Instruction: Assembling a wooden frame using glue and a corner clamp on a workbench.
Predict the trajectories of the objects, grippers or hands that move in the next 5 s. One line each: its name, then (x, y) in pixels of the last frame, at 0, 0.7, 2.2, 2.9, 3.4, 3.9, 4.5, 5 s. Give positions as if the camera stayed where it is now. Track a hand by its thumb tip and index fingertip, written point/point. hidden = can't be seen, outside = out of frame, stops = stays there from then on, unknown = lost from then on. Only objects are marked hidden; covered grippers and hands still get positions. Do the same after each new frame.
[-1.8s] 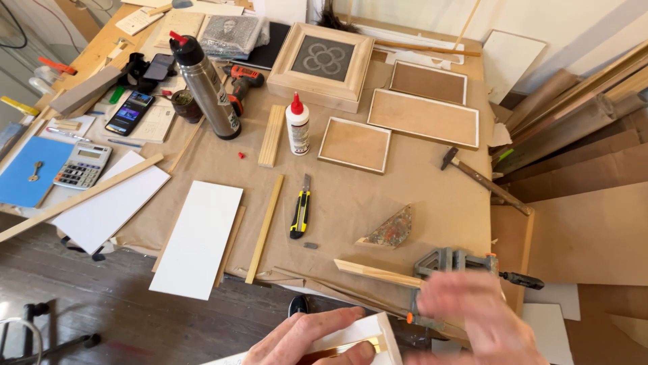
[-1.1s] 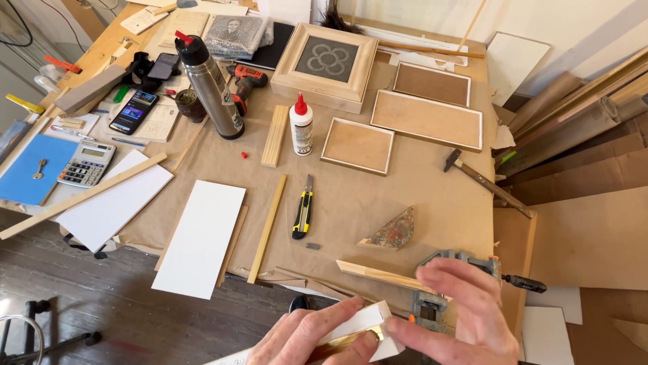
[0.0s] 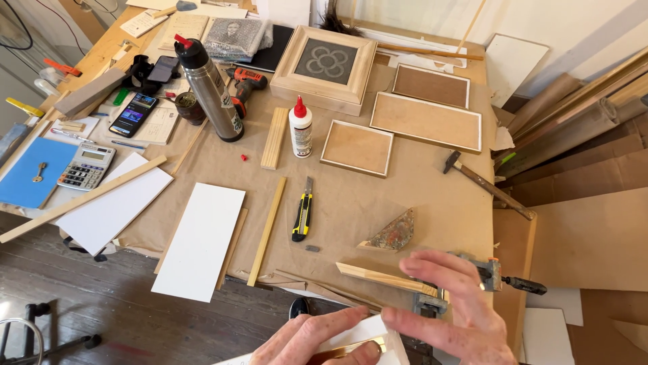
long white and gold moulding strip: (304, 352) (308, 356) (309, 359) (320, 359) (335, 353) outside (373, 314) (389, 290)
short white and gold moulding strip: hidden hidden hidden hidden hidden hidden (403, 310) (435, 310)
left hand: (367, 354)/(376, 327) (373, 358)/(389, 347) (372, 361)/(388, 342) outside/(389, 351) outside/(382, 352) outside/(399, 350) (405, 330)/(391, 276) (435, 338)/(439, 287)
right hand: (424, 355)/(387, 312) (420, 348)/(409, 345) (402, 358)/(397, 357) (424, 345)/(417, 339) outside/(415, 313) outside/(461, 321) outside unknown

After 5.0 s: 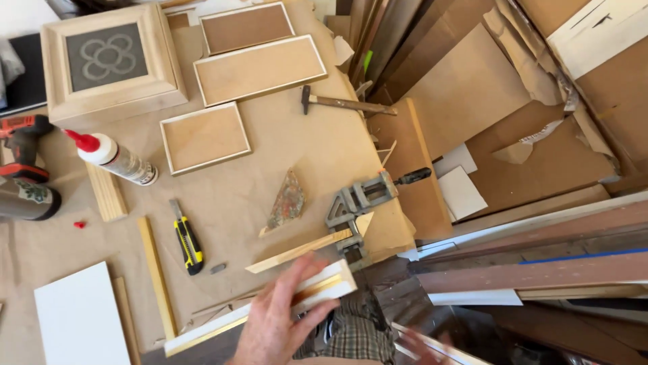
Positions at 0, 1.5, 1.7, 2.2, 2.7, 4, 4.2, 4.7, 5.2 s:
long white and gold moulding strip: (253, 312) (348, 164) (343, 166) (341, 167) stops
short white and gold moulding strip: (316, 291) (342, 231) (335, 237) stops
paint-stained triangular plate: (287, 204) (287, 204) (287, 204) (287, 204) (287, 204) (287, 204) (287, 204) (297, 202) (341, 203)
left hand: (337, 307)/(313, 262) (341, 233)/(345, 227) (335, 240)/(338, 235) (334, 240)/(337, 237) (291, 250)/(311, 223) unknown

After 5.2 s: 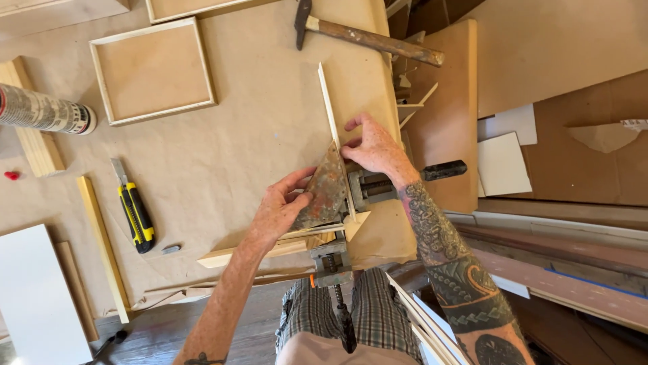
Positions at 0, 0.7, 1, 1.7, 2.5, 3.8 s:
short white and gold moulding strip: (309, 232) (309, 232) (309, 232) (309, 232) (330, 228) (334, 227)
paint-stained triangular plate: (324, 193) (326, 196) (328, 197) (322, 209) (326, 199) (326, 199)
mitred pine wood piece: (271, 249) (271, 249) (271, 249) (274, 248) (307, 245) (306, 242)
grey corner clamp with black handles: (342, 215) (342, 215) (342, 215) (342, 215) (342, 215) (364, 208)
left hand: (313, 196)/(317, 168) (317, 202)/(317, 173) (320, 212)/(319, 173) (268, 261)/(271, 245) (311, 251)/(324, 245) (322, 247)/(325, 245)
right hand: (338, 153)/(346, 130) (340, 151)/(347, 128) (341, 150)/(347, 128) (327, 219)/(310, 188) (372, 255)/(373, 243) (354, 331)/(349, 326)

